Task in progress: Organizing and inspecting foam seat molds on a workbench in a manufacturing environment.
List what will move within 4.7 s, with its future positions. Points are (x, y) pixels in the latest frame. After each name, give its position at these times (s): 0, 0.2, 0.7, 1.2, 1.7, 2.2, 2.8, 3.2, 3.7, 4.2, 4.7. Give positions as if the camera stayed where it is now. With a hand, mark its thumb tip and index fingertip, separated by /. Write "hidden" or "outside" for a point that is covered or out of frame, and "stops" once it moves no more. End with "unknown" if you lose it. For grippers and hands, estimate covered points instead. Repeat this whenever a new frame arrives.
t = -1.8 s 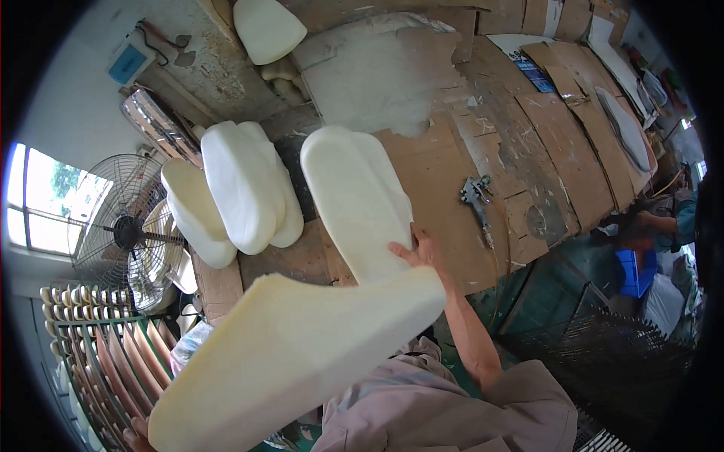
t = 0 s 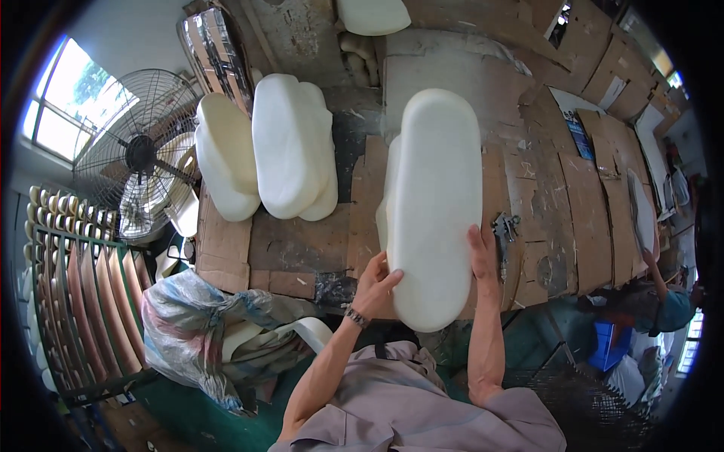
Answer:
white foam seat mold: (436, 209) (427, 215) (417, 213) (415, 216) (426, 223) (426, 223) hidden hidden hidden hidden hidden
white foam seat mold: (313, 332) (313, 332) (293, 353) (273, 372) (237, 394) (391, 186) (433, 216) (402, 210) (406, 214) stops
left hand: (399, 274)/(391, 254) (394, 265)/(381, 247) (338, 328)/(318, 305) (265, 384)/(244, 366) outside/(165, 427) (337, 276)/(314, 221) (394, 242)/(379, 226) (359, 228)/(353, 221) (371, 236)/(358, 228) (392, 251)/(367, 236) (394, 245)/(367, 232)
right hand: (469, 230)/(465, 209) (455, 226)/(463, 211) (448, 220)/(455, 202) (447, 219)/(456, 209) (340, 362)/(307, 295) (429, 306)/(448, 242) (485, 256)/(495, 248) (410, 260)/(441, 219) (447, 257)/(457, 225) (499, 243)/(507, 232) (481, 224)/(485, 211)

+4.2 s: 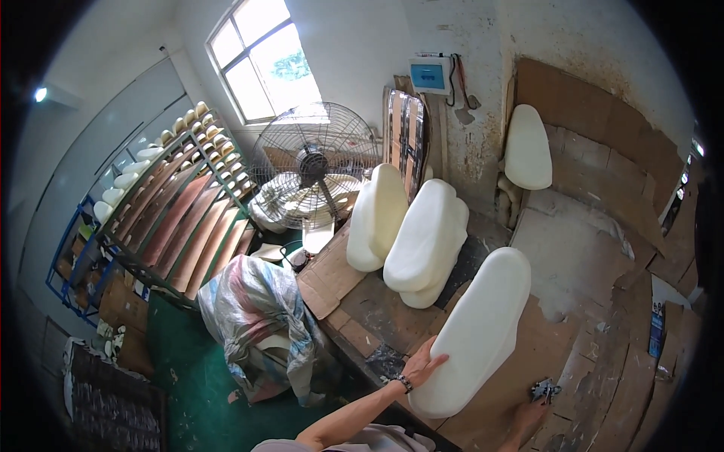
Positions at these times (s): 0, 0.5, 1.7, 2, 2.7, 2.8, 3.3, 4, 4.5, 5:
white foam seat mold: (475, 333) (470, 337) (453, 327) (474, 340) stops
metal spray gun with hose: (544, 391) hidden outside outside outside outside outside outside outside outside
left hand: (447, 354)/(437, 335) (451, 351)/(439, 333) (446, 354)/(429, 333) (467, 359)/(451, 337) (454, 385)/(436, 356) (447, 384)/(431, 359) (448, 387)/(434, 355) (406, 402)/(411, 391) (314, 434)/(309, 433) (348, 425)/(351, 422)
right hand: (532, 403)/(544, 397) (528, 379)/(538, 370) outside outside outside outside outside outside outside outside

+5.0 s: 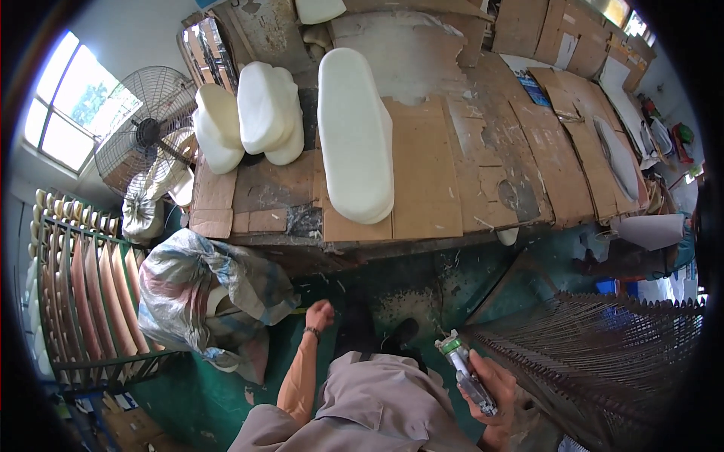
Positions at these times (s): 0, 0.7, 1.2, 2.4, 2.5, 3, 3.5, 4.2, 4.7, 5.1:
white foam seat mold: (355, 136) (356, 136) (356, 133) (248, 98) (253, 103) stops
metal spray gun with hose: (466, 372) (493, 349) (478, 325) (393, 261) (393, 258) (428, 247) (429, 286) (447, 322) (455, 330) (454, 337)
left hand: (328, 303)/(330, 300) (342, 210)/(344, 207) (341, 214)/(344, 206) (239, 139)/(245, 135) (241, 150)/(246, 147) (333, 233)/(338, 232) (336, 269)/(338, 270) (334, 307)/(336, 308) (337, 303)/(339, 303) (338, 282)/(340, 280)
right hand: (465, 380)/(478, 349) (480, 360)/(501, 330) (469, 334)/(487, 301) (397, 271)/(397, 241) (396, 267)/(398, 239) (422, 257)/(439, 224) (428, 293)/(446, 256) (443, 333)/(457, 299) (449, 347)/(459, 311) (450, 353)/(456, 316)

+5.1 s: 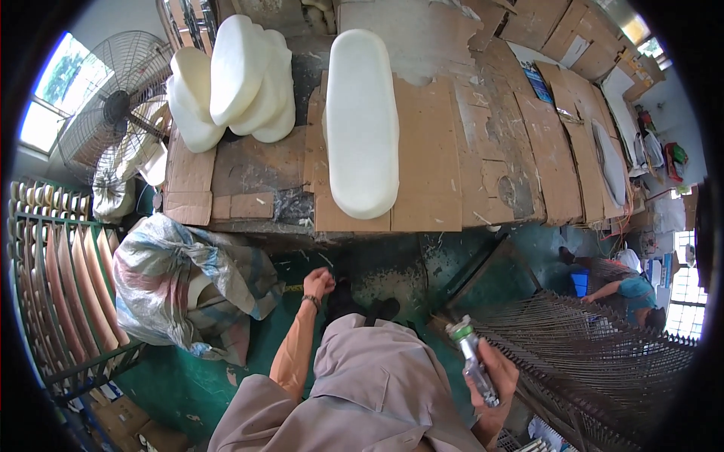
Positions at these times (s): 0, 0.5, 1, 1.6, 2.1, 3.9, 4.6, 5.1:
white foam seat mold: (362, 124) (362, 124) (362, 124) (368, 123) (364, 117) (167, 136) (167, 79) (190, 73)
metal spray gun with hose: (473, 360) (474, 365) (492, 342) (456, 320) (477, 275) (372, 205) (335, 215) (379, 231)
left hand: (327, 272)/(329, 268) (336, 218)/(338, 213) (329, 190)/(327, 183) (348, 75)/(339, 57) (357, 101)/(348, 97) (189, 208)/(193, 189) (162, 118)/(169, 111) (212, 163)/(220, 154)
right hand: (467, 373)/(478, 343) (469, 379)/(477, 349) (483, 344)/(506, 319) (447, 329)/(470, 299) (471, 286)/(485, 254) (376, 216)/(373, 182) (337, 226)/(336, 192) (382, 253)/(386, 209)

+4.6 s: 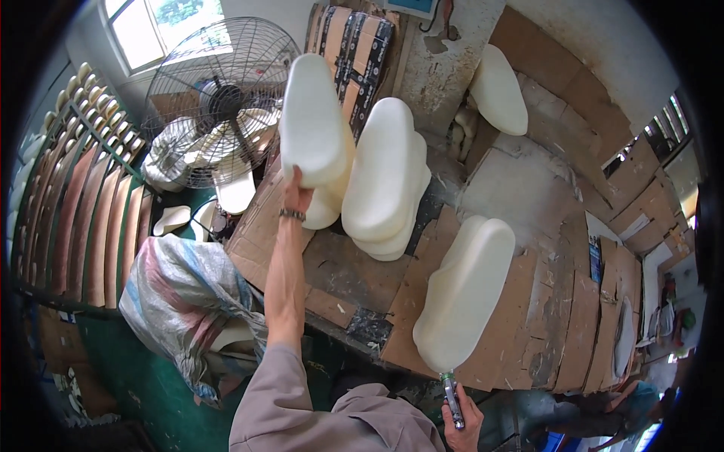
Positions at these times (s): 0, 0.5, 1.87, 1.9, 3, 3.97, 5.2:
white foam seat mold: (313, 122) (335, 132) stops
metal spray gun with hose: (452, 400) (466, 409) outside outside (479, 424) hidden hidden
left hand: (293, 166)/(301, 161) (316, 238)/(325, 232) (407, 325)/(408, 339) (410, 326)/(410, 341) (419, 348)/(412, 343) (354, 440)/(360, 446) (253, 397)/(269, 392)
right hand: (448, 407)/(462, 385) (457, 422)/(480, 398) outside outside (472, 431)/(485, 412) (496, 334)/(495, 322) (513, 352)/(513, 342)

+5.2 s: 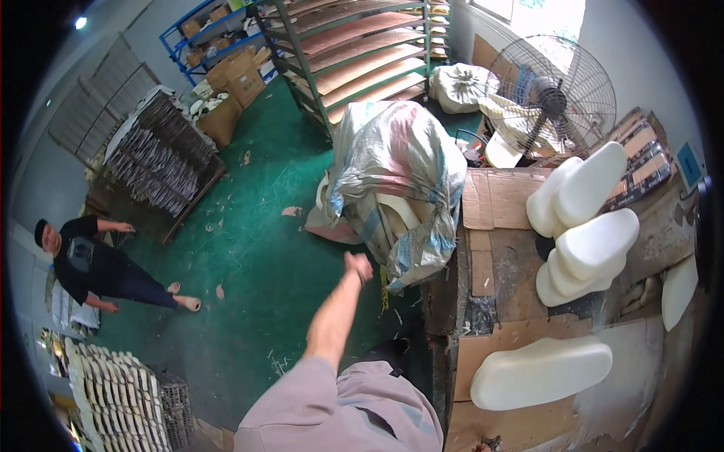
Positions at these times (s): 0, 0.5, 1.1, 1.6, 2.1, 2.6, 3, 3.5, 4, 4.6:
left hand: (350, 246)/(364, 258) (346, 52)/(345, 45) (376, 339)/(378, 341) (410, 314)/(408, 316) (479, 313)/(477, 308) (476, 314)/(475, 304) (476, 314)/(474, 304) (475, 311)/(473, 300) (486, 150)/(473, 130) (467, 300)/(476, 288)
right hand: (494, 449)/(502, 443) (501, 432)/(508, 426) (502, 429)/(508, 424) (504, 425)/(510, 420) (490, 449)/(495, 446) (482, 447)/(486, 444) (482, 443)/(486, 440) (484, 438)/(486, 437) (489, 444)/(488, 445) (497, 442)/(496, 443)

